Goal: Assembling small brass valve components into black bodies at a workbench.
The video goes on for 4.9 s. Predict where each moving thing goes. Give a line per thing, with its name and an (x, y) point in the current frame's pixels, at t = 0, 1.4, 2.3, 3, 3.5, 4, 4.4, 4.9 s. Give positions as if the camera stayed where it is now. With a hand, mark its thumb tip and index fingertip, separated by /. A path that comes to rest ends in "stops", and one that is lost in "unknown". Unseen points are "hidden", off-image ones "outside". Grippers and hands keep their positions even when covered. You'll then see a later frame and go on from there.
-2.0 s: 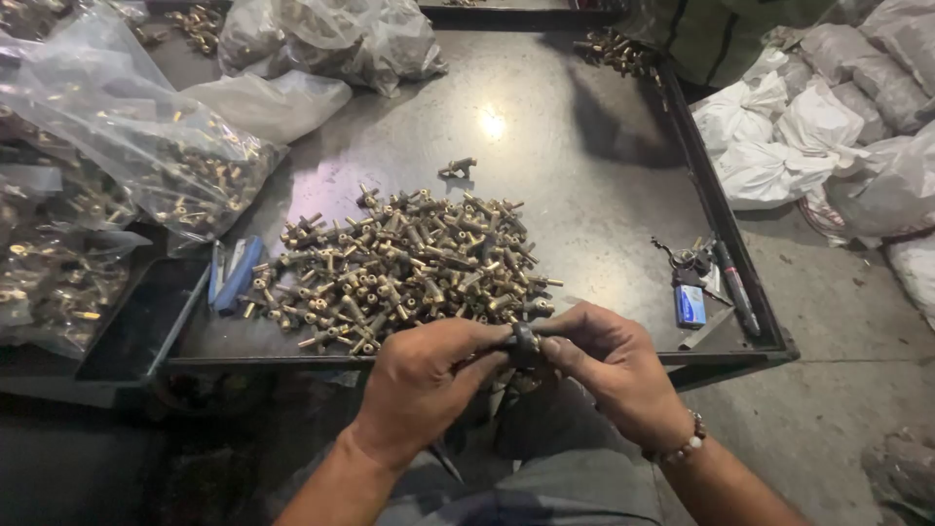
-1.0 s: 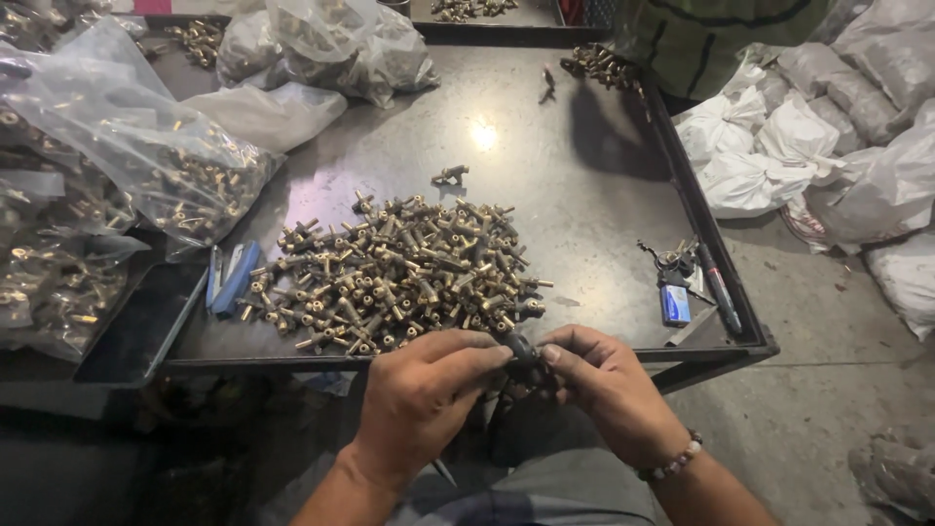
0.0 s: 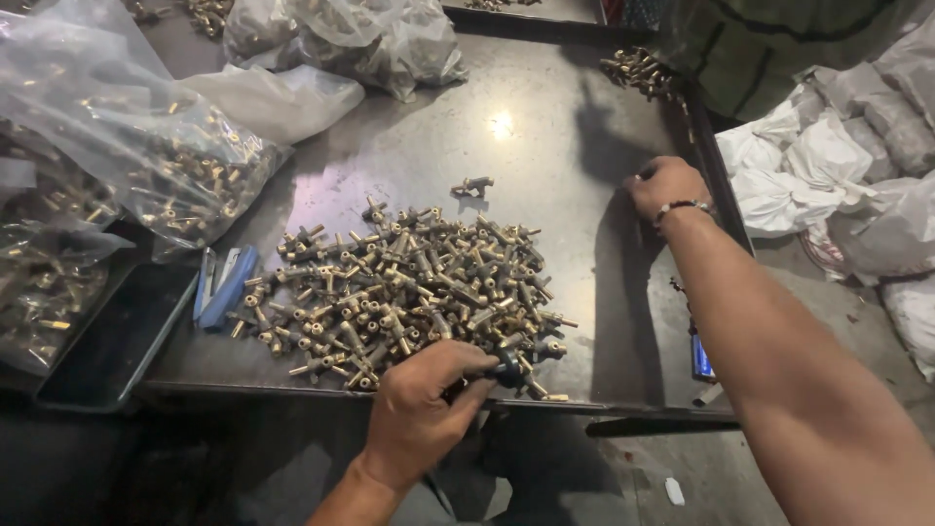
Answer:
black knob tool: (505, 370) (537, 414) (516, 401) (506, 372) (503, 359) (508, 368) (519, 396) (536, 433)
brass valve: (641, 175) outside hidden hidden hidden hidden hidden hidden
brass valve: hidden hidden hidden (593, 160) (594, 197) (538, 366) (541, 406) (559, 414)
left hand: (486, 384)/(488, 359) (514, 421)/(520, 398) (498, 419)/(500, 393) (490, 383)/(489, 361) (487, 375)/(483, 354) (488, 378)/(489, 354) (497, 408)/(502, 391) (508, 447)/(518, 421)
right hand: (627, 182)/(644, 174) (576, 441)/(568, 408) (569, 324)/(558, 278) (592, 173)/(603, 141) (581, 206)/(598, 193) (549, 372)/(536, 352) (550, 424)/(545, 405) (566, 401)/(551, 393)

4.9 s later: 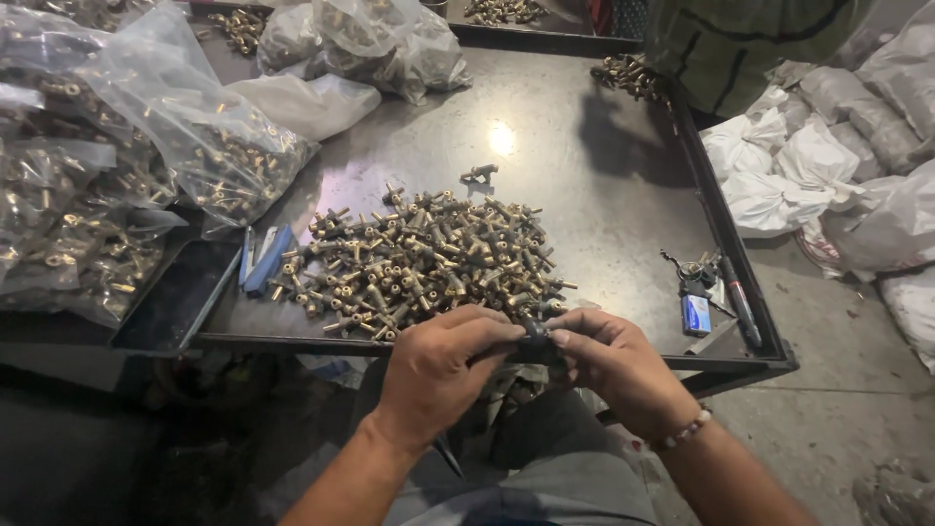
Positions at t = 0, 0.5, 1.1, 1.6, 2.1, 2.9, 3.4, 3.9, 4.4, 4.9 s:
black knob tool: (532, 339) (492, 306) (484, 300) (480, 293) (486, 296) (514, 289) (502, 288) (501, 290) (496, 295) (506, 288)
left hand: (509, 352)/(517, 328) (480, 323)/(477, 299) (472, 314)/(466, 296) (470, 306)/(462, 289) (474, 310)/(467, 290) (496, 301)/(498, 287) (491, 299)/(488, 283) (489, 300)/(484, 284) (487, 299)/(484, 280) (496, 296)/(492, 279)
right hand: (561, 335)/(549, 332) (540, 246)/(553, 189) (541, 328)/(553, 261) (513, 302)/(521, 253) (525, 288)/(539, 245) (568, 282)/(578, 259) (563, 283)/(573, 260) (557, 289)/(565, 265) (518, 310)/(527, 272) (582, 274)/(591, 251)

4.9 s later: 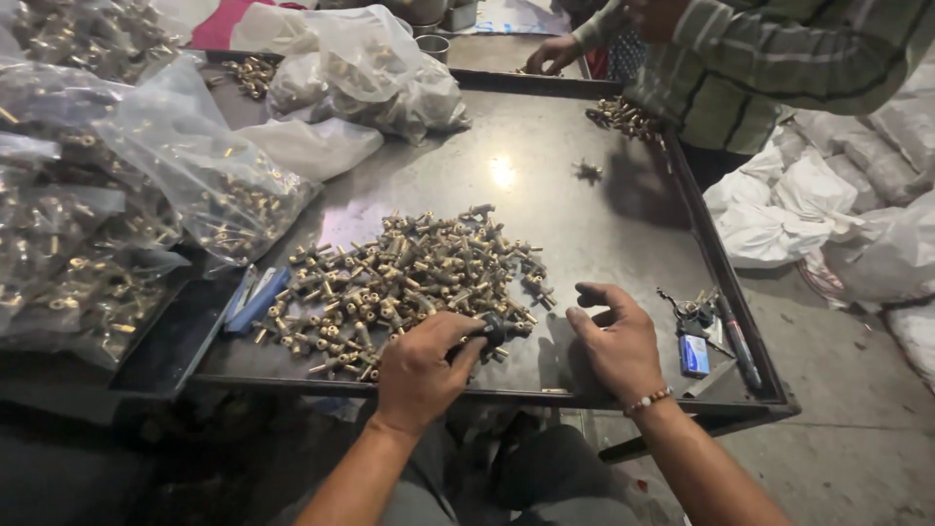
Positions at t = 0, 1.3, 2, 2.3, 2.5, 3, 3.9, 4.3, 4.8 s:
black knob tool: (491, 330) (491, 319) (530, 338) (515, 337) (527, 344) (514, 351) stops
brass valve: (587, 171) (547, 316) (549, 345) (539, 348) (547, 353) (540, 360) stops
smartphone: (178, 330) (178, 330) (178, 330) (178, 330) (178, 330) (178, 330) (201, 357) (185, 360) (189, 353)
left hand: (482, 339)/(477, 322) (480, 327)/(473, 310) (515, 344)/(519, 324) (503, 337)/(508, 325) (513, 351)/(518, 333) (504, 355)/(499, 333) (249, 312)/(263, 279) (223, 333)/(210, 277) (227, 330)/(196, 267)
right hand: (571, 312)/(579, 288) (554, 323)/(547, 313) (548, 341)/(534, 334) (539, 340)/(527, 340) (543, 336)/(530, 349) (538, 350)/(526, 354) stops

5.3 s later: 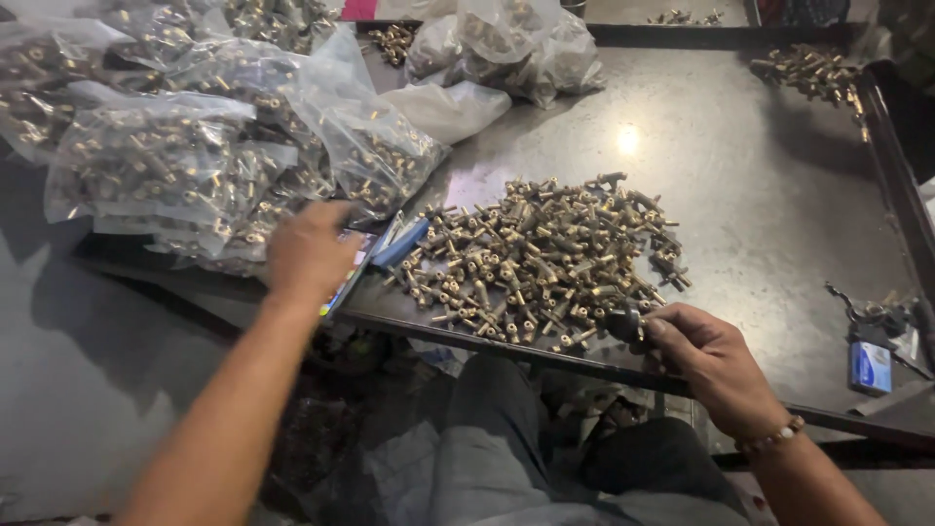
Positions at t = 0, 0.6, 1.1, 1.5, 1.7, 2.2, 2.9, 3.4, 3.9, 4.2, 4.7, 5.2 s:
black knob tool: (625, 324) (640, 363) (641, 370) (602, 311) (586, 320) (592, 339) (654, 330) (655, 364) (668, 341) (627, 308) (626, 320) (647, 309)
brass valve: (649, 333) (661, 377) (666, 385) (676, 321) hidden hidden hidden hidden hidden hidden hidden hidden
brass valve: hidden hidden (707, 234) (707, 234) (711, 251) (718, 273) (699, 349) (705, 382) (712, 367) hidden hidden hidden
brass valve: hidden hidden hidden hidden hidden hidden hidden (838, 243) (838, 243) (838, 243) (830, 252) (736, 289)
left hand: (362, 239)/(352, 205) (621, 363)/(633, 337) (616, 373)/(627, 345) (578, 330)/(584, 306) (570, 331)/(570, 311) (579, 347)/(579, 328) (637, 341)/(647, 315) (634, 355)/(638, 346) (643, 352)/(654, 332) (606, 319)/(605, 297) (611, 329)/(613, 309) (632, 318)/(634, 301)
right hand: (655, 327)/(640, 333) (669, 370)/(651, 371) (674, 378)/(656, 380) (682, 315)/(667, 302) (695, 242)/(703, 215) (725, 273)/(714, 259) (697, 352)/(683, 340) (686, 384)/(681, 360) (696, 338)/(680, 351) (678, 268)/(692, 222) (816, 260)/(836, 247) (741, 291)/(733, 289)

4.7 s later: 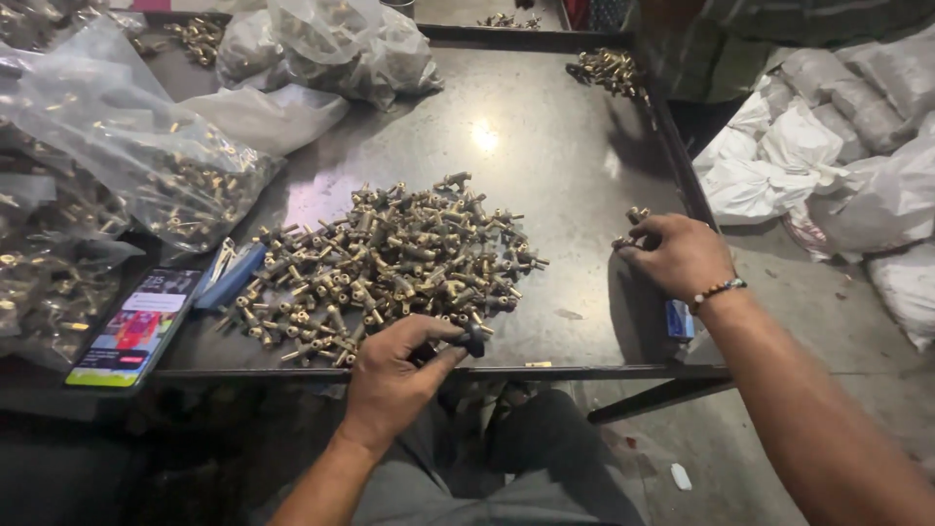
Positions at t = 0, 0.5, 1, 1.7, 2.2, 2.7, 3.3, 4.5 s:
black knob tool: (472, 340) (488, 328) (497, 351) (497, 372) (466, 351) (397, 323) (445, 288) (458, 324)
brass valve: (631, 241) (557, 299) (526, 362) (521, 394) (499, 356) hidden hidden hidden
brass valve: (638, 215) (638, 215) (638, 215) (638, 215) (638, 215) (638, 215) (614, 224) (491, 328)
left hand: (459, 353)/(457, 332) (475, 340)/(475, 321) (482, 366)/(484, 342) (478, 373)/(487, 359) (451, 366)/(451, 351) (386, 339)/(380, 319) (422, 281)/(429, 286) (447, 333)/(447, 316)
right hand: (625, 245)/(638, 231) (569, 290)/(563, 287) (550, 347)/(545, 333) (534, 391)/(532, 374) (522, 331)/(511, 330) (526, 232)/(532, 202) (606, 230)/(623, 221) (504, 331)/(500, 317)

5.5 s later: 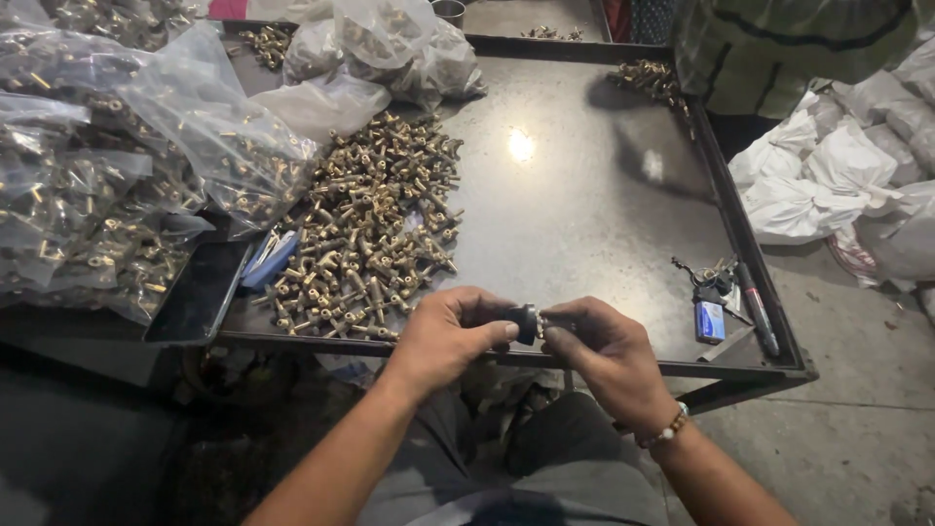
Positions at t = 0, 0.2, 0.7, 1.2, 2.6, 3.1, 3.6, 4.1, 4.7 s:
black knob tool: (524, 324) (537, 331) (462, 287) (465, 292) (505, 290) (510, 287) (498, 283) stops
brass valve: (545, 330) (559, 346) (512, 253) hidden hidden hidden hidden hidden hidden
brass valve: hidden hidden (605, 143) (586, 180) (523, 297) (533, 297) hidden hidden hidden
brass valve: hidden hidden hidden hidden hidden hidden (580, 172) (566, 222) (521, 294)
left hand: (511, 332)/(516, 321) (519, 336)/(525, 325) (455, 301)/(450, 284) (457, 304)/(450, 288) (495, 297)/(496, 279) (498, 295)/(499, 282) (479, 295)/(484, 278) (481, 297)/(476, 285) (483, 290)/(480, 276)
right hand: (550, 338)/(545, 319) (561, 328)/(549, 326) (512, 246)/(502, 243) (587, 192)/(584, 155) (525, 295)/(512, 297) (534, 278)/(529, 303) (496, 244)/(506, 196) (583, 211)/(549, 206) (529, 306)/(523, 294)

